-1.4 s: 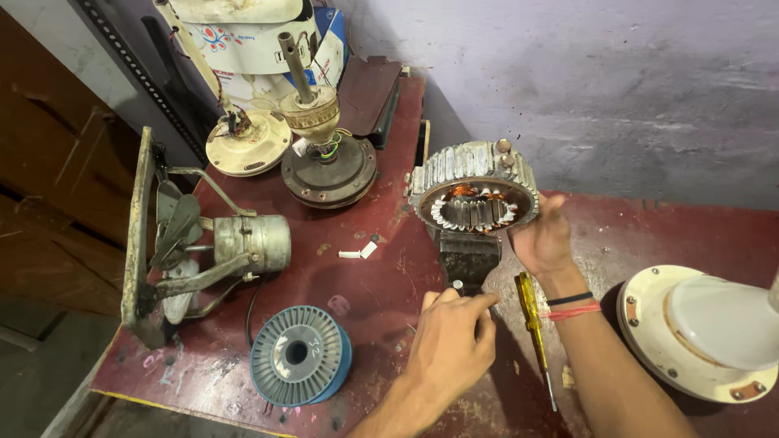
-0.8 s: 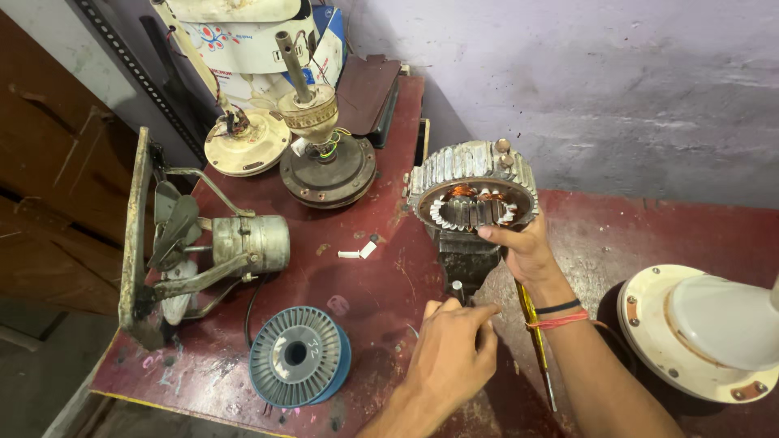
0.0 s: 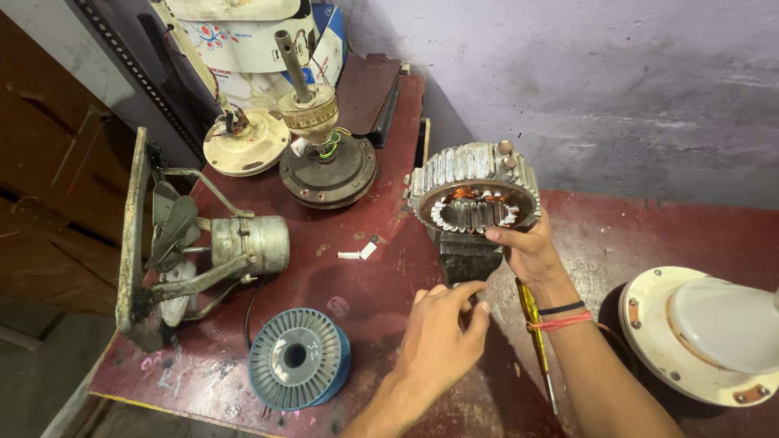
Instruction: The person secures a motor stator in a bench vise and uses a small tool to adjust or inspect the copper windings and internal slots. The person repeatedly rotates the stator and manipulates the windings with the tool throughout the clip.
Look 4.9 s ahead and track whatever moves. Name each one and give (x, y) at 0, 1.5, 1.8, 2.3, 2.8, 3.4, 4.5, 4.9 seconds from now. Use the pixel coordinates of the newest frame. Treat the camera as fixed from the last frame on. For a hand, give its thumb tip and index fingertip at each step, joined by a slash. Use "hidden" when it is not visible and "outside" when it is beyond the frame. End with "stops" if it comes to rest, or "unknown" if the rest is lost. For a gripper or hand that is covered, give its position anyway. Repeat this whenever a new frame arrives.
left hand: (486, 307)/(485, 288) (477, 333)/(476, 302) (481, 279)/(476, 235) (472, 267)/(481, 229) (471, 270)/(479, 233) (524, 283)/(495, 259) (479, 269)/(477, 235) (476, 266)/(482, 241)
right hand: (489, 234)/(494, 193) (488, 233)/(497, 188) (495, 235)/(507, 176) (489, 237)/(493, 193) (487, 239)/(490, 196) stops

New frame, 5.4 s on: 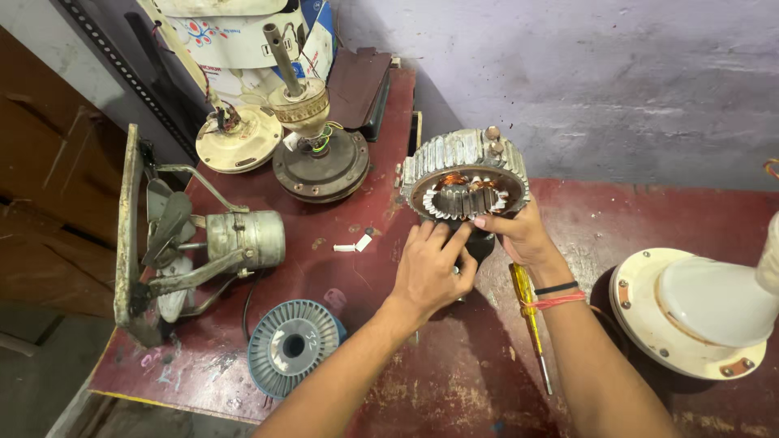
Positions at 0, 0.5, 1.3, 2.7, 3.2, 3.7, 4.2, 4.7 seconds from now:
left hand: (464, 251)/(466, 222) (465, 255)/(476, 220) (475, 251)/(476, 218) (468, 261)/(471, 223) (505, 283)/(495, 273) (460, 393)/(464, 391) (480, 269)/(461, 257) (495, 277)/(497, 278)

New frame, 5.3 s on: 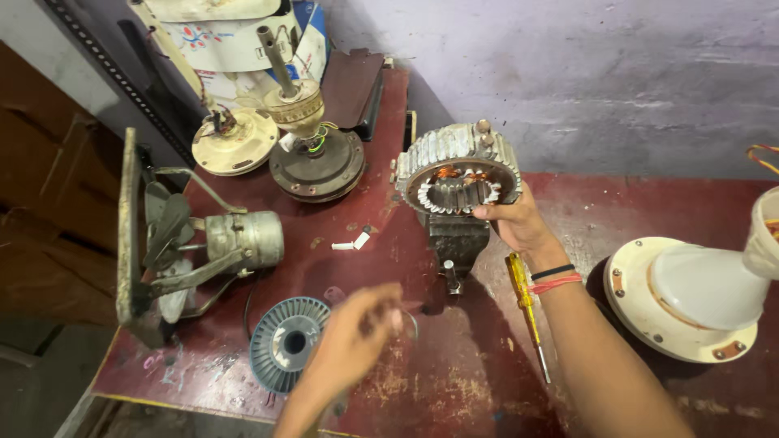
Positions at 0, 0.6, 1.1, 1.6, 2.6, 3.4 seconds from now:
left hand: (396, 324)/(393, 294) (399, 273)/(408, 283) (262, 257)/(251, 244) (490, 231)/(472, 233) (466, 319)/(468, 309) (388, 401)/(391, 351)
right hand: (479, 212)/(475, 174) (479, 213)/(473, 172) (476, 214)/(471, 175) (482, 216)/(472, 177) (463, 216)/(465, 177) (465, 220)/(469, 172)

